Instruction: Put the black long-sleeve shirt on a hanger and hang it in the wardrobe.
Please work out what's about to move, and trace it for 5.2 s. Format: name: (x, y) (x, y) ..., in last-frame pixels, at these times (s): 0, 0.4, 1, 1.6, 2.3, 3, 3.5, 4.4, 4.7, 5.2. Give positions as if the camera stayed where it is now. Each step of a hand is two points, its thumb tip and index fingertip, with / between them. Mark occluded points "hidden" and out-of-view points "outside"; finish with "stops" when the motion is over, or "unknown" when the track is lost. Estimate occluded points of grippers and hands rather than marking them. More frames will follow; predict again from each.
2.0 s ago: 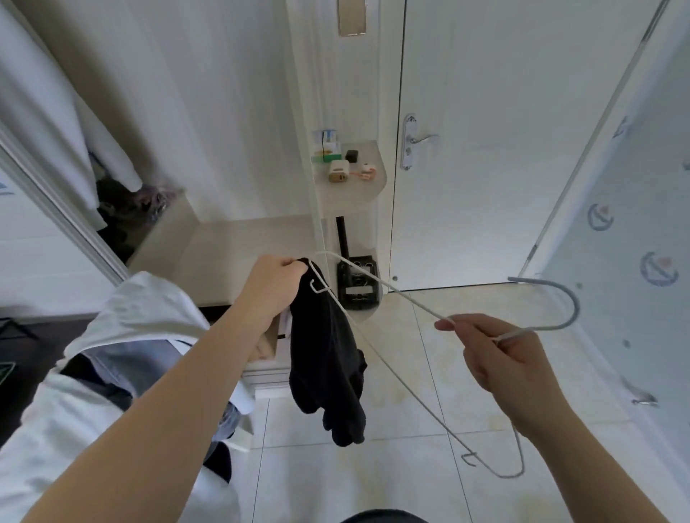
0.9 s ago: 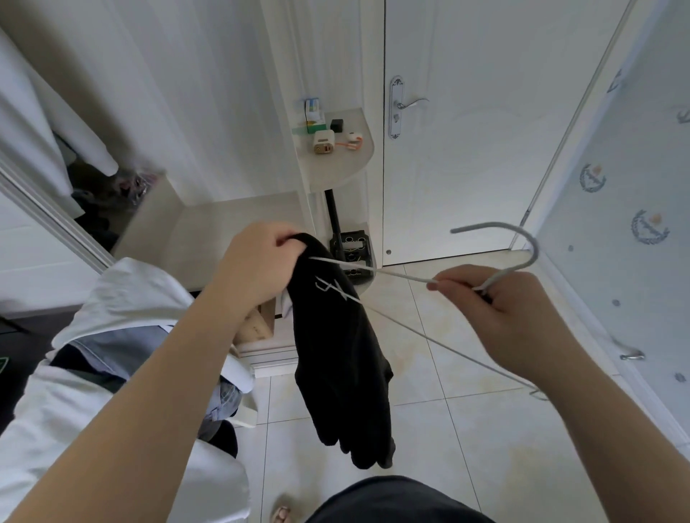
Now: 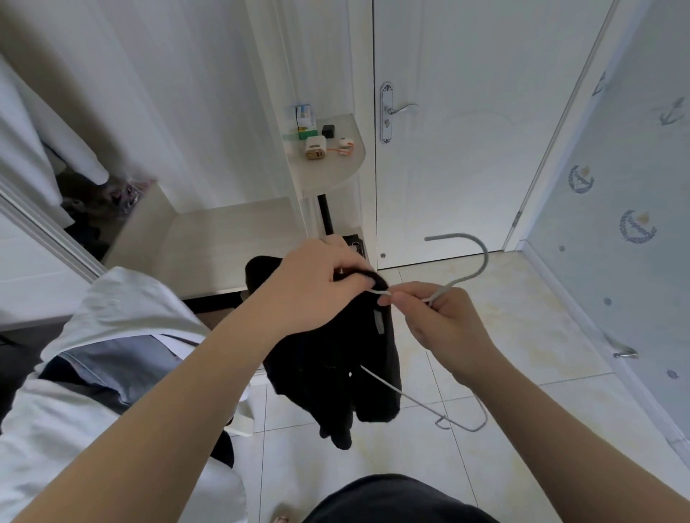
black long-sleeve shirt: (329, 356) (339, 370) (333, 371) (311, 380) (311, 381) (329, 371) (377, 377) (361, 359) (352, 353) (354, 386)
white wire hanger: (394, 329) (393, 316) (363, 275) (345, 275) (317, 282) (347, 281) (375, 294) (386, 281) (385, 283) (352, 293)
left hand: (382, 276)/(383, 278) (347, 278)/(348, 279) (317, 263)/(312, 282) (312, 271)/(306, 299) (272, 281)/(266, 306) (329, 302)/(333, 311) (283, 291)/(297, 290) (265, 308)/(267, 319) (236, 282)/(256, 281) (268, 296)/(279, 285)
right hand: (395, 293)/(378, 303) (422, 257)/(415, 287) (424, 298)/(412, 283) (347, 341)/(353, 348) (389, 357)/(397, 363) (345, 289)/(349, 302) (379, 270)/(384, 293) (386, 261)/(397, 280) (389, 268)/(403, 289) (351, 277)/(363, 295)

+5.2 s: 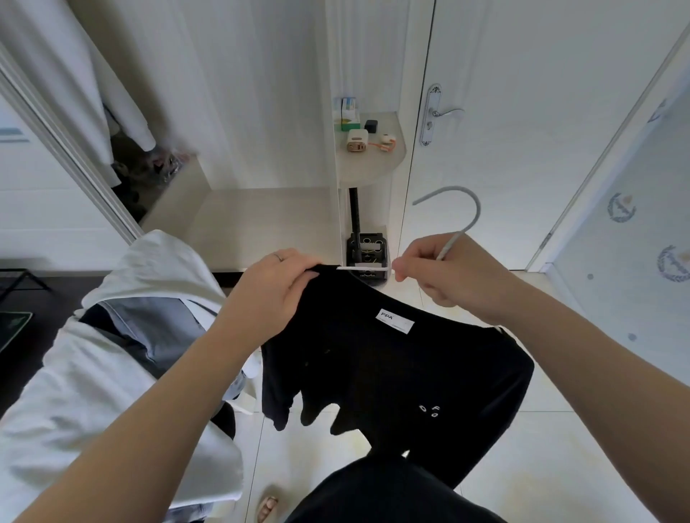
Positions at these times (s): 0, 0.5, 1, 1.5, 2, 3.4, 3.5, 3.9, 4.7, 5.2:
black long-sleeve shirt: (383, 372) (360, 347) (346, 329) (343, 319) (353, 318) (192, 48) (176, 24) outside outside outside
white wire hanger: (394, 280) (357, 235) (338, 217) (333, 205) (346, 179) outside outside outside outside outside
left hand: (308, 273)/(319, 264) (250, 245)/(260, 243) (241, 250)/(256, 242) (232, 239)/(246, 231) (254, 188)/(271, 189) outside outside outside outside outside
right hand: (395, 265)/(404, 284) (464, 304)/(457, 305) (475, 260)/(476, 264) (466, 253)/(471, 254) (469, 250)/(455, 246) outside outside outside outside outside

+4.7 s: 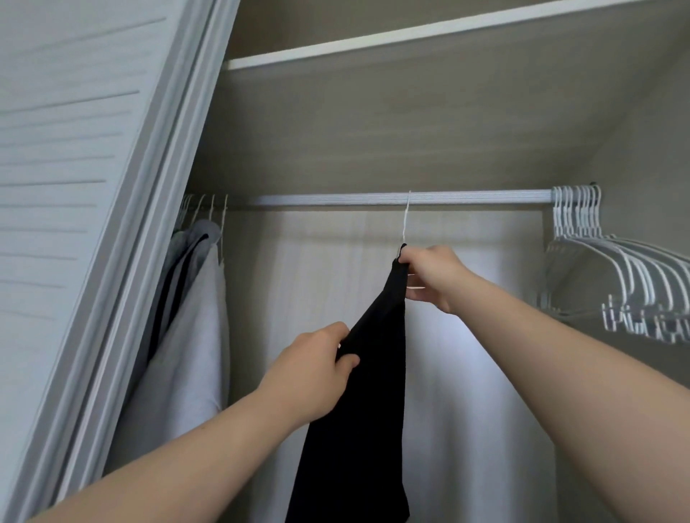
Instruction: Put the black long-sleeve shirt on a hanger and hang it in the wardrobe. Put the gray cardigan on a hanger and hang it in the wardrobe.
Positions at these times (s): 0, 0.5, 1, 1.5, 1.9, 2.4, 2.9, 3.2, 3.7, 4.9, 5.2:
black long-sleeve shirt: (361, 426) (411, 437) (299, 422) (207, 413) (204, 411) (210, 493) hidden hidden hidden hidden hidden
white wire hanger: (402, 243) (403, 241) (308, 246) (242, 242) (241, 243) (238, 222) hidden hidden hidden hidden hidden
left hand: (355, 351)/(344, 355) (366, 416)/(354, 417) (266, 397)/(253, 400) (187, 366)/(179, 376) (186, 368)/(185, 364) outside unknown
right hand: (402, 263)/(400, 264) (442, 272)/(431, 284) (335, 281)/(324, 282) (229, 268)/(231, 267) (216, 264)/(223, 261) (138, 257)/(167, 199) unknown

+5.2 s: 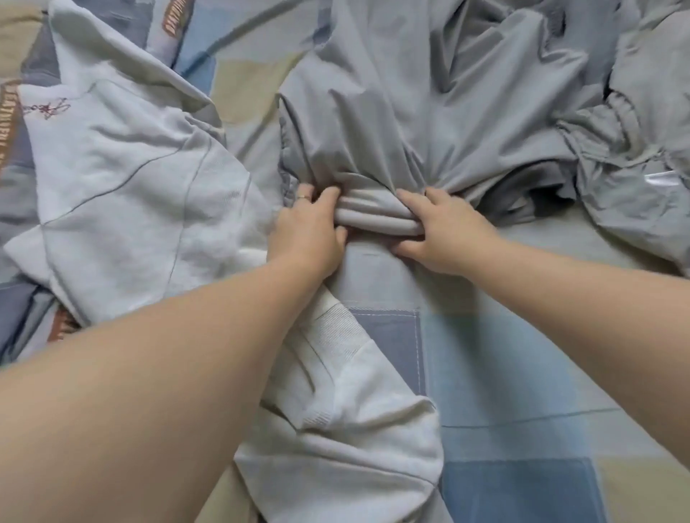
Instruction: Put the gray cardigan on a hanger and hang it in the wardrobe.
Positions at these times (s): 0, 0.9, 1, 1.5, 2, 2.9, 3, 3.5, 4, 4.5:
gray cardigan: (426, 113) (478, 309) (476, 409) outside outside outside outside hidden hidden hidden
left hand: (340, 225)/(336, 188) outside outside unknown
right hand: (393, 245)/(397, 190) outside outside unknown

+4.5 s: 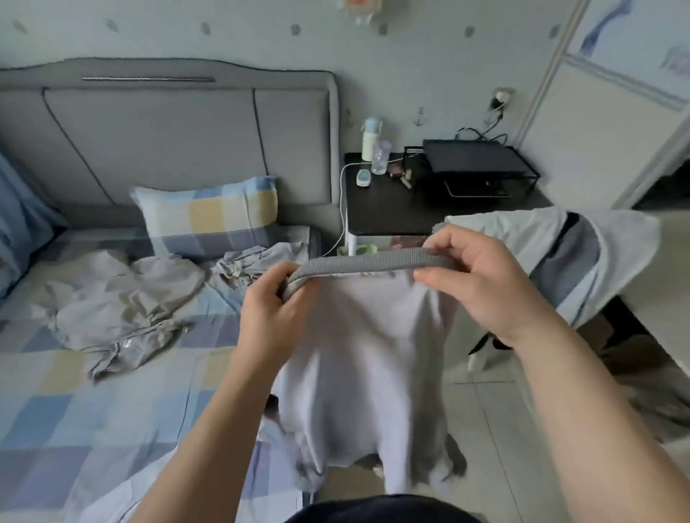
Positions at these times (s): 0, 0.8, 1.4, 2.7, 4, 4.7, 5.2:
gray cardigan: (367, 367) outside outside outside outside outside outside
left hand: (312, 277)/(310, 289) outside outside outside outside outside outside
right hand: (415, 273)/(422, 265) outside outside outside outside outside outside

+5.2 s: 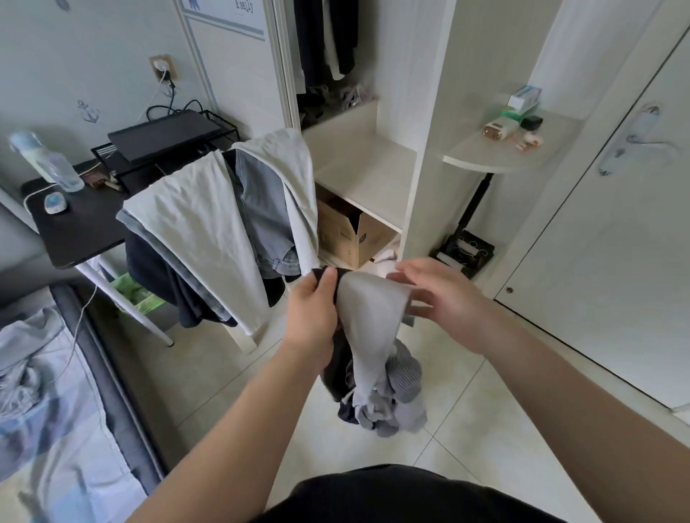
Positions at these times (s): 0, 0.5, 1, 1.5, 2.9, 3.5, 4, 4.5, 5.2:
gray cardigan: (369, 345) (347, 350) (349, 361) (390, 368) (396, 370) (363, 356) (318, 366) (348, 343) (343, 154)
left hand: (332, 266)/(343, 284) (321, 245)/(333, 247) (297, 291)/(290, 290) (340, 289)/(359, 283) (370, 309)/(373, 332) (350, 267)/(355, 269) (323, 281)/(313, 273) (260, 254)/(275, 246) (268, 53)/(282, 62)
right hand: (403, 267)/(394, 267) (358, 356)/(372, 369) (395, 293)/(398, 305) (379, 305)/(390, 297) (382, 303)/(402, 302) (412, 331)/(406, 313) (369, 302)/(368, 300) (412, 271)/(407, 266) (399, 20)/(421, 7)

